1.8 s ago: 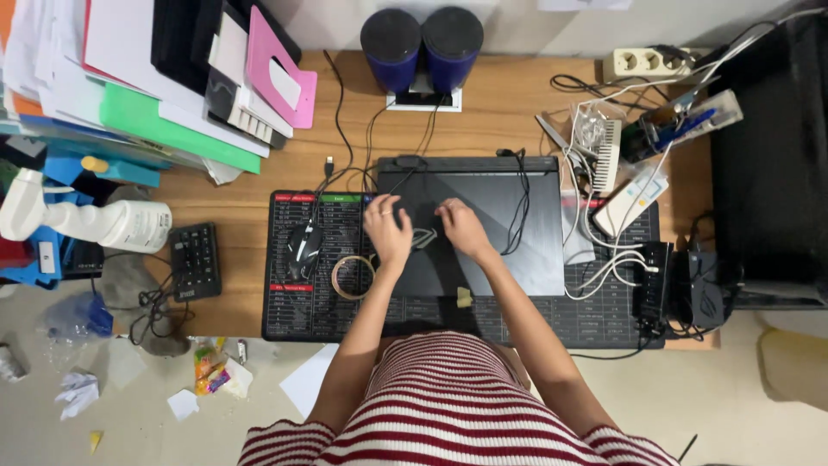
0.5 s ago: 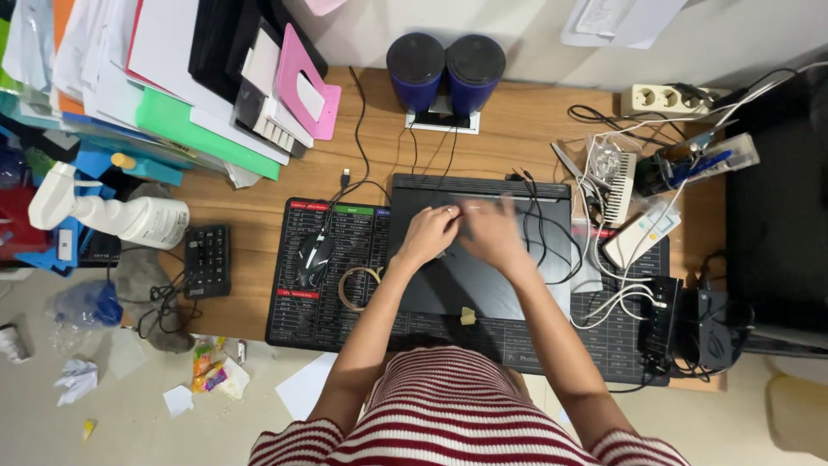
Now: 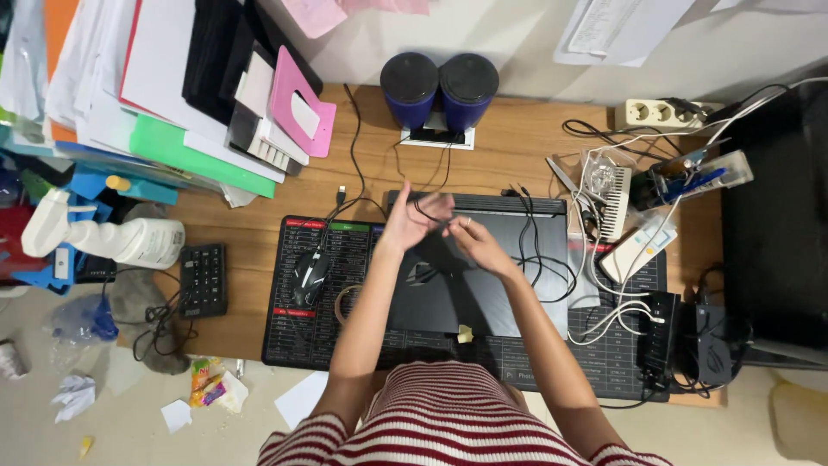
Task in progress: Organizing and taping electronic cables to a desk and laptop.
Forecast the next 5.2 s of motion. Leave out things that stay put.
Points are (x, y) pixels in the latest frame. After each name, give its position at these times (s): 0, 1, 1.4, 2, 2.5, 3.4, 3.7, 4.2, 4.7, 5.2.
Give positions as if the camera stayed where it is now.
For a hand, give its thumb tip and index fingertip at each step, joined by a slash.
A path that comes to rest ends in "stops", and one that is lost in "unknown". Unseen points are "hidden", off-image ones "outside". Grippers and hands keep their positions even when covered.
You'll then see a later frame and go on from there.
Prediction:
black speaker cable: (528, 246) (504, 232) (417, 235) (404, 236) (407, 232) (354, 224) (347, 223) (348, 230) (362, 231) (375, 234)
black wired mouse: (309, 277) (309, 277) (309, 277) (309, 277) (309, 277) (290, 346) (285, 321) stops
left hand: (407, 182)/(440, 194) (416, 225)/(409, 214) (342, 174)/(321, 156) (403, 255)/(400, 247) (354, 242)/(342, 222) (274, 299)/(261, 286) (292, 280)/(259, 272) (353, 239)/(345, 230) (384, 248)/(369, 237) (312, 242)/(314, 235)
right hand: (451, 228)/(445, 236) (515, 228)/(517, 221) (429, 245)/(431, 230) (400, 258)/(408, 219) (408, 230)/(417, 206) (348, 266)/(346, 240) (346, 268)/(340, 242) (350, 285)/(343, 259) (381, 274)/(375, 268) (383, 264)/(382, 261)

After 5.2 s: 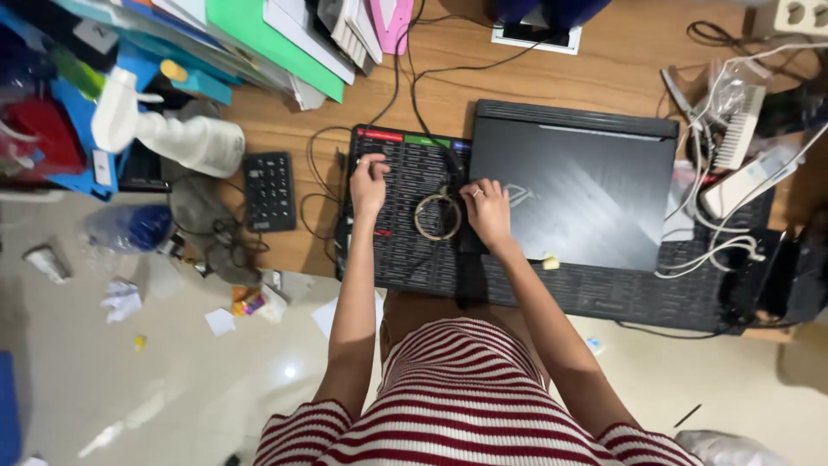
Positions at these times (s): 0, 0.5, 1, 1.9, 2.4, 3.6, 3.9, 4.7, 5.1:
black laptop: (572, 185) (572, 185) (572, 185) (572, 185) (561, 185) (556, 183) (554, 186) (566, 203) (559, 207)
black speaker cable: (446, 162) (410, 154) (403, 167) (414, 170) (424, 178) (402, 167) (404, 165) (417, 166) (414, 171)
left hand: (378, 164)/(381, 157) (411, 183)/(423, 172) (411, 193)/(415, 191) (435, 190)/(435, 179) (450, 197)/(450, 195) (433, 195)/(438, 189) (442, 197)/(446, 195) (448, 200)/(450, 197) (447, 208)/(453, 205)
right hand: (464, 195)/(463, 192) (407, 201)/(406, 194) (449, 216)/(448, 213) (484, 239)/(477, 254) (481, 236)/(471, 248) (497, 238)/(481, 230) (494, 242)/(477, 235) (484, 243)/(472, 241) (479, 247)/(473, 247)

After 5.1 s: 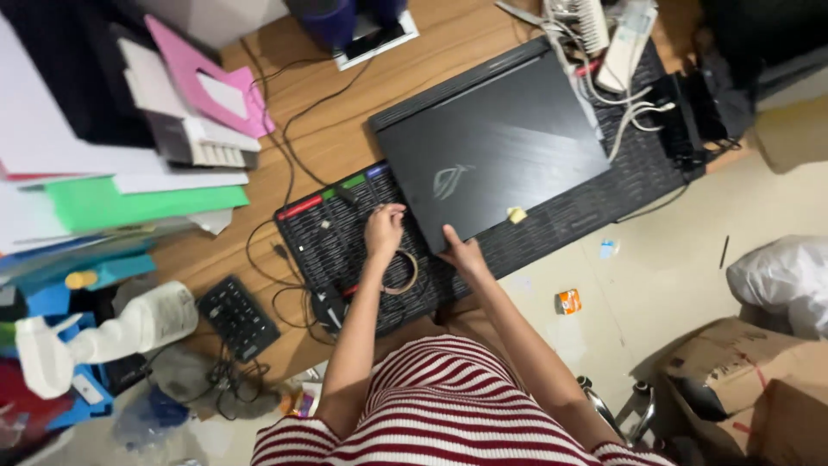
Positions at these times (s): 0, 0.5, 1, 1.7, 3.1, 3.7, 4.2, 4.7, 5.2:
black speaker cable: (352, 201) (333, 179) stops
black USB hub: (675, 119) (675, 119) (675, 119) (675, 119) (653, 66) (664, 14) (634, 23) (654, 10) outside
bunch of white cables: (626, 109) (626, 109) (626, 109) (670, 67) outside outside outside outside outside
left hand: (399, 213)/(401, 208) (410, 214)/(406, 207) (573, 165)/(573, 140) (588, 171)/(620, 127) outside outside outside outside outside
right hand: (447, 226)/(444, 228) (465, 242)/(460, 250) (607, 132)/(621, 142) (680, 58)/(668, 68) (598, 33)/(587, 26) outside/(587, 13) outside outside outside

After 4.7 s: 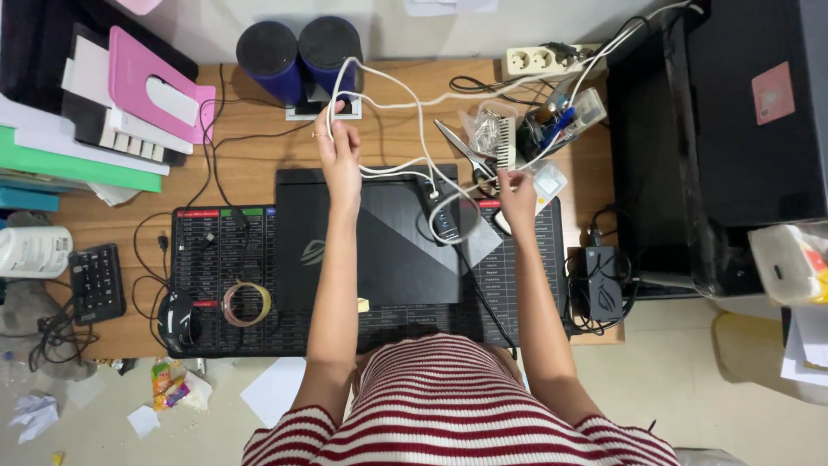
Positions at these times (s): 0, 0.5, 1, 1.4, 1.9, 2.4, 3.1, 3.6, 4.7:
black USB hub: (441, 214) (439, 212) (435, 203) (428, 192) (439, 192) (450, 211) (456, 231) stops
bunch of white cables: (342, 85) (336, 81) (343, 66) (343, 62) (367, 58) (367, 78) (362, 65) (389, 65) (414, 57)
left hand: (338, 121)/(340, 103) (336, 113)/(337, 91) (342, 87)/(342, 66) (337, 73)/(335, 51) (352, 75)/(354, 56) (384, 99)/(365, 91) (382, 89)/(354, 66) (435, 98)/(434, 92) (510, 84)/(511, 82)
right hand: (498, 171)/(505, 173) (488, 95)/(487, 85) (474, 66)/(474, 61) (466, 67)/(463, 72) (456, 8)/(450, 21) (465, 44)/(461, 47) (505, 37)/(498, 36) (494, 41)/(499, 54) (598, 52)/(598, 47)

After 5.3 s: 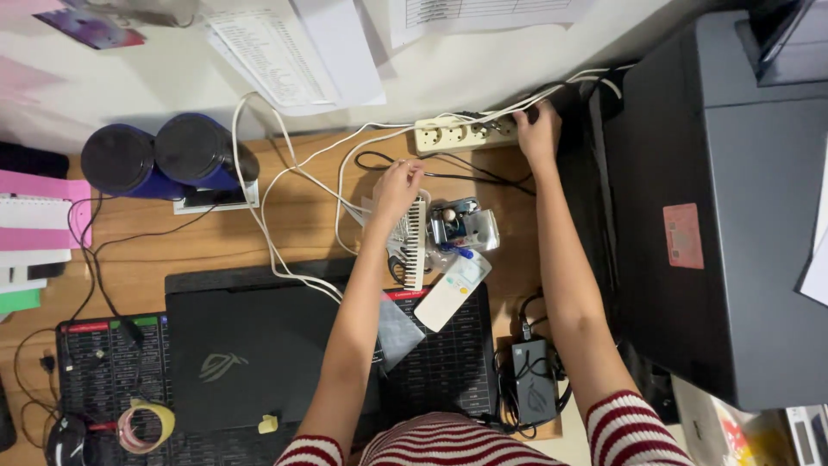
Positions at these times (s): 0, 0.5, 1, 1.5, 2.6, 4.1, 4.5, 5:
bunch of white cables: (304, 168) (304, 168) (304, 168) (349, 158) (350, 147) (350, 148) (345, 147) (308, 179)
left hand: (420, 172)/(421, 167) (418, 176)/(416, 162) (427, 156)/(429, 144) (467, 141)/(476, 118) (457, 97)/(461, 92) (460, 113)/(462, 110) (456, 124)/(458, 119) (425, 192)/(426, 181)
right hand: (515, 109)/(530, 100) (518, 112)/(524, 104) (518, 125)/(521, 116) (507, 134)/(511, 132) (492, 131)/(496, 129) (483, 121)/(500, 126) (483, 120)/(499, 120) (486, 213)/(481, 202)

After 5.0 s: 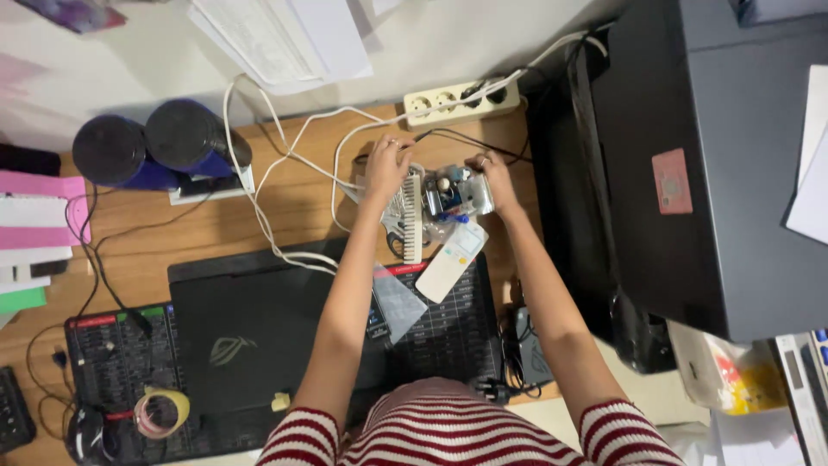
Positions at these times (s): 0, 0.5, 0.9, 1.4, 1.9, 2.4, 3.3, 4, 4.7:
bunch of white cables: (298, 153) (298, 153) (298, 153) (298, 153) (298, 153) (298, 153) (327, 148) (324, 150) (317, 149)
left hand: (410, 156)/(410, 144) (416, 242)/(412, 228) (463, 292)/(463, 277) (430, 282)/(428, 272) (381, 225)/(382, 211) (406, 123)/(402, 100) (402, 131)/(403, 126) (402, 123)/(401, 122) (419, 122)/(417, 119)
right hand: (472, 174)/(466, 163) (491, 223)/(485, 210) (506, 292)/(519, 276) (486, 291)/(501, 271) (500, 227)/(497, 216) (470, 98)/(468, 81) (504, 110)/(498, 84) (533, 81)/(526, 69) (484, 80)/(495, 69)

